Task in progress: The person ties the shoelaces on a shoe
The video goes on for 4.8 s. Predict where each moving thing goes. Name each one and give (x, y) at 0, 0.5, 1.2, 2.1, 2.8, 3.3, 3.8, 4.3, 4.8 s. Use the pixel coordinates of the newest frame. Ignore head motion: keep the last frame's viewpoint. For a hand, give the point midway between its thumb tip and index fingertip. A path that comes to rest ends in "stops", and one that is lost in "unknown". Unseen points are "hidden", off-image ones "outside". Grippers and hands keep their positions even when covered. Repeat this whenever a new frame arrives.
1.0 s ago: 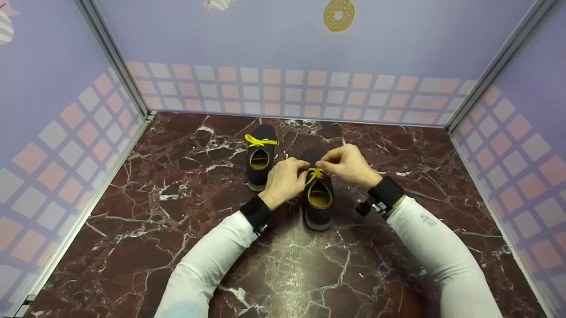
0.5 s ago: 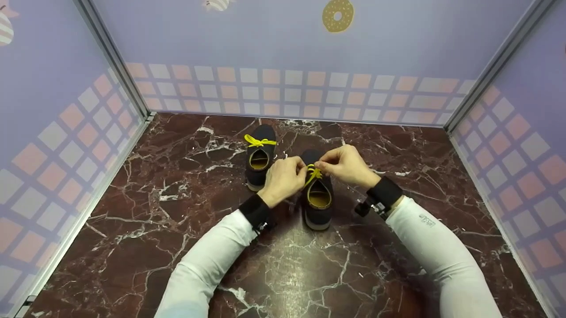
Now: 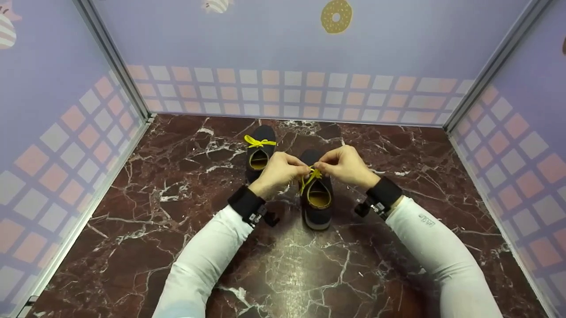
yellow shoelace: (314, 174) (317, 179) (328, 180) (320, 177) (318, 172) stops
left hand: (306, 167) (320, 174) (328, 180) (314, 165) stops
right hand: (312, 163) (312, 164) (314, 162) (315, 164) (318, 174) (318, 171) (311, 164) (310, 166) (315, 174)

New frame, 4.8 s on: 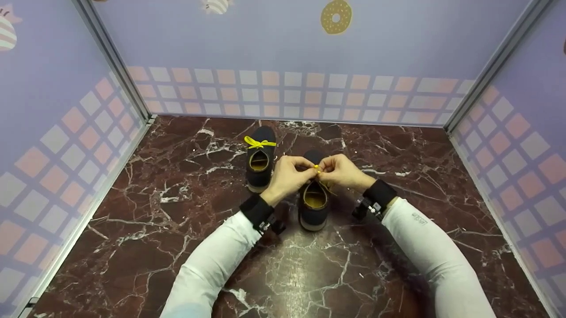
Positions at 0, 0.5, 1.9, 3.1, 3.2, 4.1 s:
black shoe with yellow laces: (314, 193) (314, 193) (314, 193) (314, 191) (314, 191) (309, 177)
left hand: (312, 166) (312, 167) (302, 170) (300, 170) (301, 169) (297, 155)
right hand: (316, 175) (315, 174) (323, 173) (330, 174) (327, 175) (320, 163)

